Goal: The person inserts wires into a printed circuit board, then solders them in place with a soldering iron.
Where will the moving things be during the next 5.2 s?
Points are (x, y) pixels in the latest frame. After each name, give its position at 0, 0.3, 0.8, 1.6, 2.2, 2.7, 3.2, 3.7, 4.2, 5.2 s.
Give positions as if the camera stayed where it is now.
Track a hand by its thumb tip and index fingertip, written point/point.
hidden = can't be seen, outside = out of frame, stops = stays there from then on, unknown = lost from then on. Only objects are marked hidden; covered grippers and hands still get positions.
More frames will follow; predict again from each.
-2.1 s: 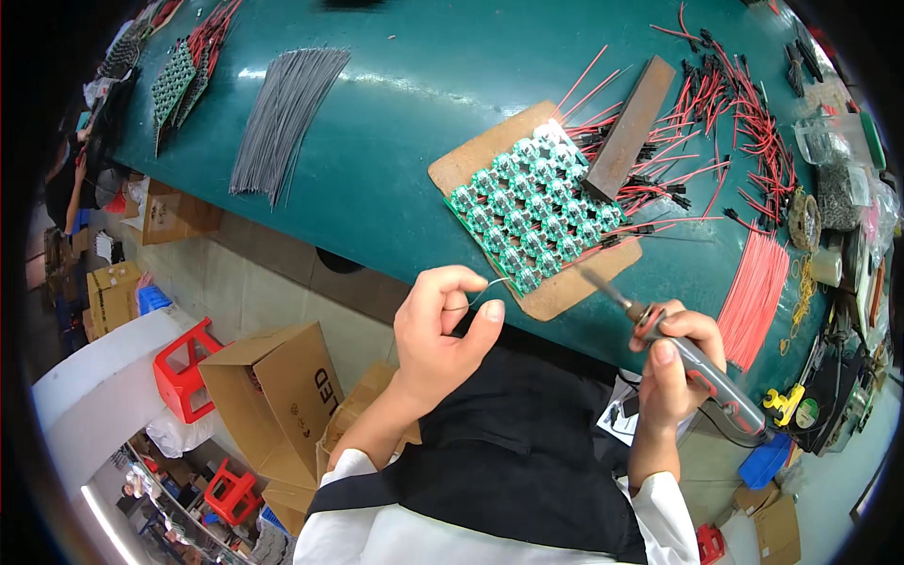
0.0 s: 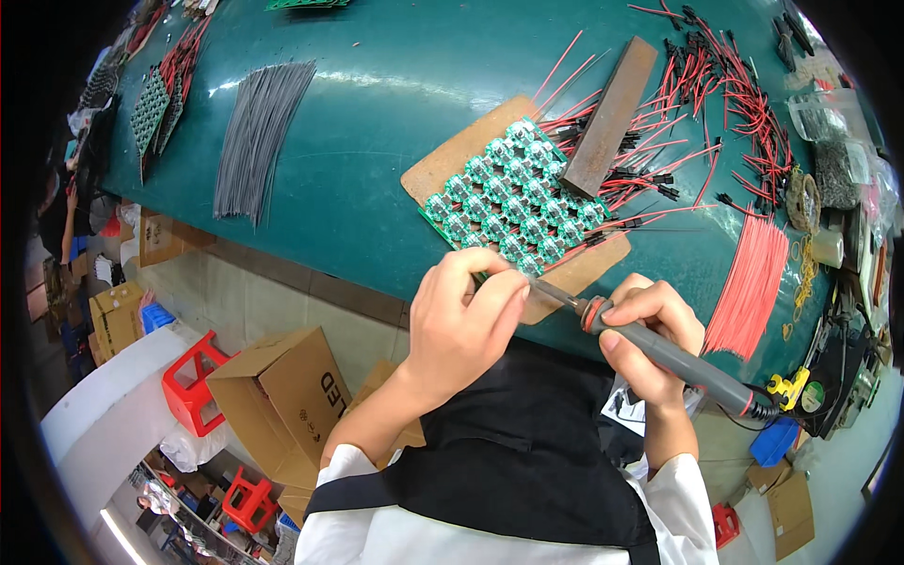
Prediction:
grey and red soldering iron: (647, 340) (673, 334) (675, 336) (711, 309) (727, 307) (804, 320) (667, 330) (668, 326) (649, 349) (626, 360)
thin silver solder wire: (494, 277) (515, 286) (547, 271) (547, 240) (551, 225) (518, 210) (544, 226) hidden hidden hidden
left hand: (510, 289)/(512, 279) (518, 277)/(523, 272) (523, 273)/(527, 264) (553, 243)/(553, 238) (557, 227)/(563, 217) (533, 213)/(532, 199) (548, 227)/(552, 218) (551, 229)/(556, 222) (532, 245)/(537, 234) (515, 261)/(517, 253)
right hand: (606, 335)/(618, 321) (635, 321)/(650, 304) (634, 325)/(647, 306) (672, 300)/(685, 283) (701, 296)/(715, 278) (793, 284)/(800, 272) (638, 306)/(652, 291) (633, 303)/(649, 285) (619, 327)/(635, 312) (596, 341)/(613, 325)

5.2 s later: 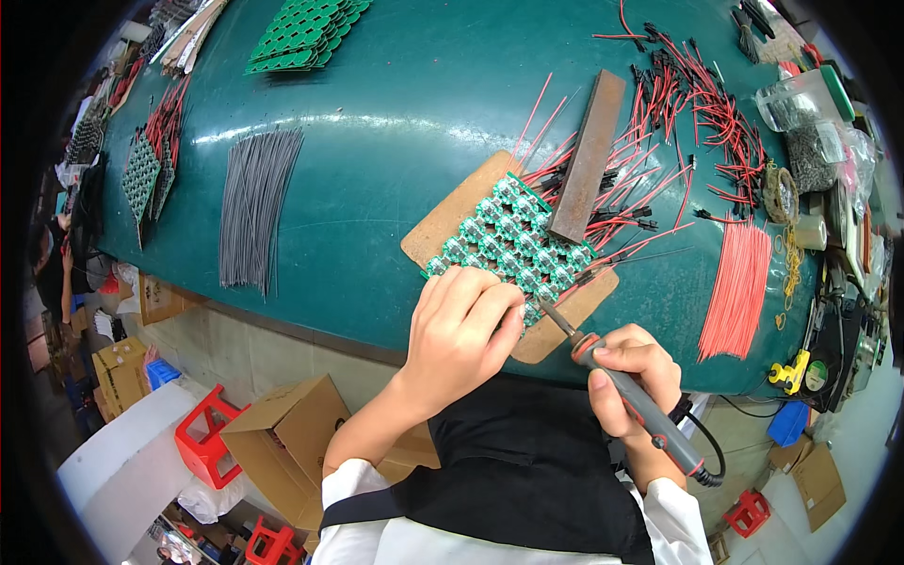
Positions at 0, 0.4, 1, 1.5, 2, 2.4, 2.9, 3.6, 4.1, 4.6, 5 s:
grey and red soldering iron: (621, 384) (612, 388) (597, 406) (584, 421) (583, 415) (616, 374) (634, 362) (653, 343) (667, 323) (682, 308) (666, 311)
thin silver solder wire: hidden hidden (516, 318) (493, 339) (470, 329) (488, 334) (489, 326) (521, 304) (530, 284) (534, 271) (536, 268)
left hand: (512, 307)/(512, 301) (510, 306)/(512, 301) (502, 321)/(503, 321) (483, 338)/(482, 339) (475, 328)/(473, 327) (481, 334)/(477, 335) (485, 326)/(480, 325) (508, 305)/(506, 306) (519, 290)/(519, 288) (536, 273)/(532, 269) (537, 274)/(536, 267)
right hand: (593, 371)/(606, 355) (586, 367)/(597, 356) (569, 384)/(579, 375) (557, 406)/(567, 395) (555, 398)/(562, 386) (580, 377)/(580, 358) (593, 364)/(595, 345) (611, 345)/(612, 324) (629, 325)/(630, 306) (643, 310)/(647, 290) (632, 311)/(632, 291)

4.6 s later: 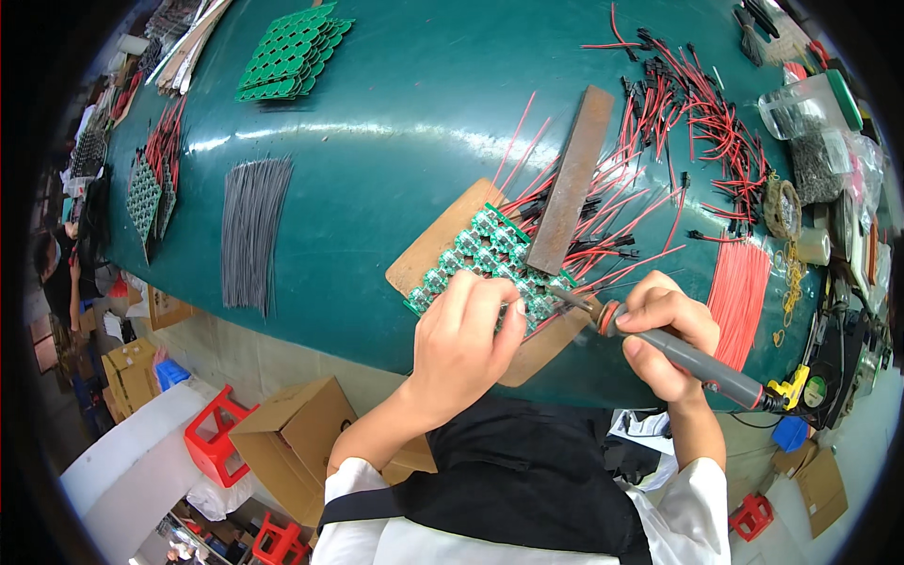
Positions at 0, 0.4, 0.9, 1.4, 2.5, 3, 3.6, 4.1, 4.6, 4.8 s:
grey and red soldering iron: (661, 343) (644, 344) (791, 320) hidden (630, 385) (611, 372) (592, 390) (595, 404) (568, 406) (577, 419)
thin silver solder wire: (516, 299) (515, 299) hidden hidden (506, 285) (519, 275) (501, 297) (485, 312) (494, 309) (452, 329)
left hand: (518, 301)/(512, 299) (517, 303)/(515, 298) outside/(153, 556) (146, 496)/(148, 484) (507, 286)/(506, 279) (506, 278)/(506, 275) (492, 296)/(489, 295) (478, 318)/(475, 312) (476, 314)/(476, 315) (456, 323)/(454, 323)
right hand: (621, 343)/(624, 325) (611, 343)/(610, 324) (782, 284)/(796, 267) (750, 149)/(768, 123) (598, 372)/(613, 359) (578, 351)/(592, 335) (563, 374)/(577, 362) (565, 388)/(580, 377) (543, 384)/(551, 374) (547, 399)/(560, 388)

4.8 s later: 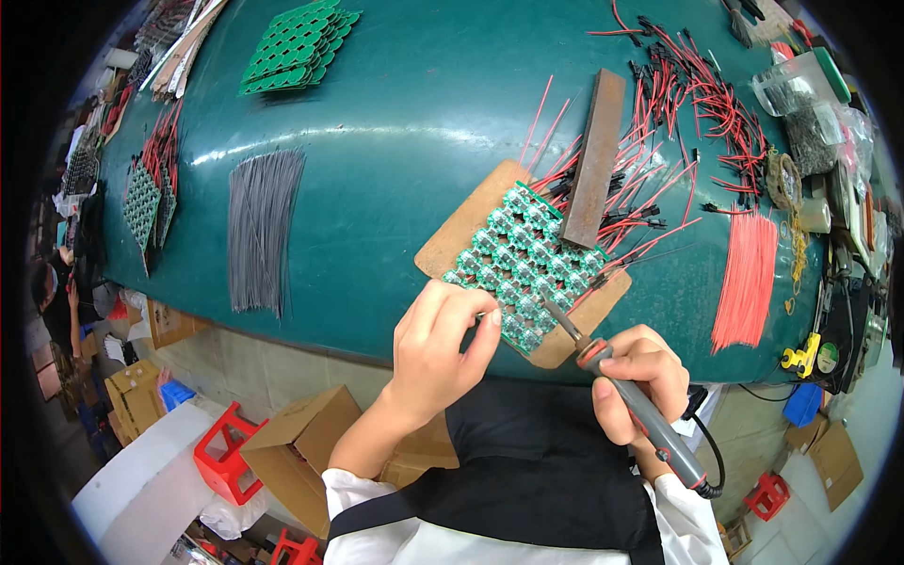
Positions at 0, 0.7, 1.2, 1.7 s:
grey and red soldering iron: (626, 390) (602, 401) (575, 415) (617, 375)
thin silver solder wire: (486, 314) (473, 322) (493, 328) (482, 335)
left hand: (488, 308)/(488, 306) (482, 321)/(478, 317) (489, 327)/(487, 325) (483, 333)/(477, 331)
right hand: (592, 374)/(606, 361) (570, 385)/(583, 373) (550, 399)/(560, 391) (579, 376)/(584, 360)

